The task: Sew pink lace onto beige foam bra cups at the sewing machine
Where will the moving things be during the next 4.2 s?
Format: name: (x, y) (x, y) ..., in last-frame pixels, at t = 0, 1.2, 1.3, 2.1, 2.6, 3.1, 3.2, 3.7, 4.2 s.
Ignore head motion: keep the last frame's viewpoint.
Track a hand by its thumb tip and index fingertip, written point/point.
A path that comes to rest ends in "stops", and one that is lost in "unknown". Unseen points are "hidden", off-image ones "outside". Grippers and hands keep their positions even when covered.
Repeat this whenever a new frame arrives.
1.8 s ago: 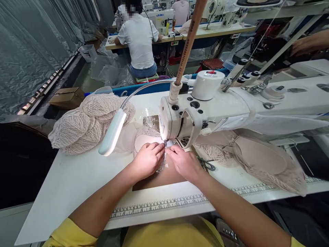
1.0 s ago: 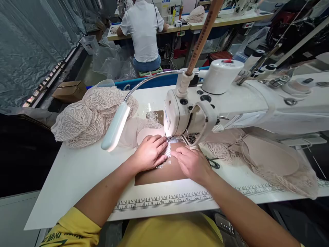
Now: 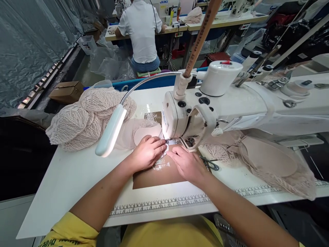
foam bra cup with pink lace: (148, 136) (151, 150) (154, 156) (152, 152) (146, 144) (142, 140) (142, 139) (141, 137) (138, 143)
small black thread snips: (209, 164) (209, 164) (209, 164) (209, 164) (209, 164) (209, 164) (209, 164) (209, 164) (193, 157)
left hand: (163, 153)/(168, 147) (163, 155)/(162, 150) (164, 157)/(163, 153) (164, 159)/(168, 151) (160, 156)/(167, 148) (160, 150)/(166, 145) (158, 149)/(165, 143) (162, 151)/(164, 141) (154, 154)/(157, 157)
right hand: (177, 156)/(168, 155) (179, 152)/(171, 147) (179, 151)/(171, 147) (177, 161)/(170, 159) (177, 158)/(169, 154) (176, 154)/(167, 148) (176, 154)/(166, 147) (176, 155)/(168, 148) (202, 161)/(195, 157)

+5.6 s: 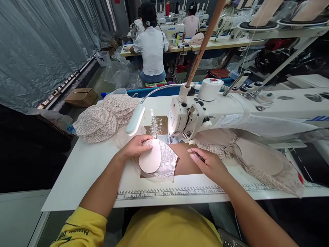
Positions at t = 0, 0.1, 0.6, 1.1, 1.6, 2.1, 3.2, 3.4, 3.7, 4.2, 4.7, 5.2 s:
foam bra cup with pink lace: (156, 159) (156, 160) (157, 161) (162, 170) (160, 171) (160, 171) (158, 175) stops
small black thread snips: (199, 156) (197, 156) (188, 155) (172, 149) (174, 147) (175, 153) (172, 155) (173, 155) (172, 155) (173, 151) (168, 154) (171, 153)
left hand: (153, 147)/(156, 141) (154, 147)/(157, 142) (155, 149)/(157, 144) (162, 155)/(165, 147) (165, 155)/(162, 156) (164, 153)/(167, 154) (164, 156)/(165, 159) (164, 156)/(165, 159) (165, 156)/(164, 160) (164, 157)/(159, 163) (165, 158)/(159, 163) (165, 157)/(162, 160)
right hand: (193, 154)/(188, 152) (191, 153)/(186, 152) (182, 155)/(178, 151) (167, 152)/(172, 155) (172, 147)/(167, 145) (172, 154)/(167, 152) (170, 157)/(164, 154) (170, 157)/(164, 154) (169, 157)/(164, 154) (170, 153)/(166, 153) (166, 156)/(164, 156) (170, 154)/(169, 155)

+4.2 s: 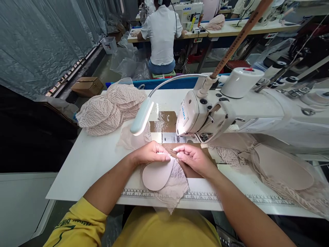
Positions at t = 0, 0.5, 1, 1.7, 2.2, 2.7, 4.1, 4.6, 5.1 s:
foam bra cup with pink lace: (162, 178) (162, 178) (163, 178) (164, 182) (168, 180) (166, 184) (190, 188) (193, 193) (193, 192)
foam bra cup with pink lace: (132, 138) (132, 138) (132, 138) (132, 138) (132, 138) (132, 138) (149, 175) (148, 173) (152, 173)
small black thread snips: (180, 152) (175, 155) (178, 154) (175, 156) (180, 157) (184, 156) (175, 150) (172, 151) (172, 146)
left hand: (171, 159)/(164, 164) (171, 160)/(164, 163) (171, 159)/(167, 161) (168, 165)/(171, 159) (150, 167)/(152, 162) (163, 161)/(161, 163) (150, 158)/(154, 149) (157, 154)/(159, 149) (163, 155)/(164, 153)
right hand: (177, 154)/(172, 153) (172, 156)/(169, 157) (177, 155)/(175, 156) (168, 158)/(166, 151) (176, 162)/(180, 165) (175, 157)/(176, 156) (168, 152)/(174, 157) (165, 155)/(166, 153) (169, 149)/(166, 146)

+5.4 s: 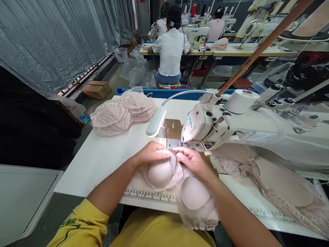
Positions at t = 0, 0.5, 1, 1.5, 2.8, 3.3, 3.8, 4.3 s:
foam bra cup with pink lace: (196, 196) (196, 196) (196, 196) (197, 197) (124, 89) hidden hidden hidden
foam bra cup with pink lace: (160, 173) (161, 175) (160, 177) (159, 178) (102, 102) (109, 116) stops
small black thread snips: (179, 152) (178, 157) (178, 158) (181, 155) hidden (169, 159) (255, 165) (247, 188)
stack of lace-covered bra cups: (288, 191) (288, 191) (288, 191) (288, 191) (288, 191) (288, 191) outside outside
left hand: (171, 156)/(170, 157) (173, 159)/(173, 159) (174, 161)/(165, 163) (173, 158)/(168, 163) (104, 107)/(104, 104) (125, 126)/(123, 112) (195, 191)/(199, 186) (250, 198)/(241, 191)
right hand: (178, 154)/(173, 151) (174, 157)/(171, 155) (174, 158)/(172, 157) (180, 159)/(179, 157) (134, 103)/(128, 98) (172, 158)/(168, 158) (250, 164)/(249, 161) (242, 185)/(238, 193)

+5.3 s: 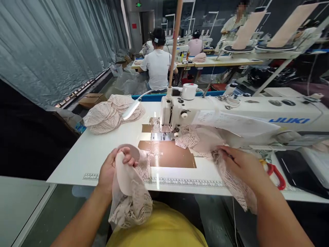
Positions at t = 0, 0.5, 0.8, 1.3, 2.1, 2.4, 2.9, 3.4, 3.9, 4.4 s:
small black thread snips: hidden hidden hidden (154, 158) (138, 154) (131, 153) (129, 157) (130, 156) (130, 155) (126, 152)
bra cup with loose lace: (131, 188) (103, 171) (98, 176) (108, 149) (124, 149) (122, 150) (123, 149) (123, 151) stops
left hand: (121, 150)/(128, 151) (126, 144)/(128, 152) (114, 151)/(113, 155) (95, 131)/(94, 128) (131, 157)/(139, 146) (132, 157)/(139, 144) (131, 155)/(137, 141) (132, 160)/(139, 142) stops
right hand: (218, 153)/(213, 147) (161, 153)/(154, 154) (149, 176)/(141, 174) (155, 159)/(151, 158) (147, 151)/(143, 153) (140, 150)/(136, 149) (137, 156)/(134, 157) (139, 152)/(137, 151) (139, 152)/(138, 151) (136, 150)/(138, 153)

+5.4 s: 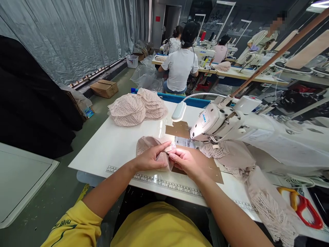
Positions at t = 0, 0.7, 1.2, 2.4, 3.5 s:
small black thread snips: (172, 154) (226, 171) stops
bra cup with loose lace: (155, 151) (157, 151) (162, 153) (201, 176) (183, 207)
left hand: (167, 165)/(170, 142) (168, 166)/(171, 142) (166, 180)/(177, 175) (149, 179)/(153, 157) (183, 203)/(188, 174)
right hand: (171, 154)/(174, 162) (191, 167)/(188, 162) (170, 151)/(168, 152) (193, 203)/(187, 200) (182, 205)/(174, 206)

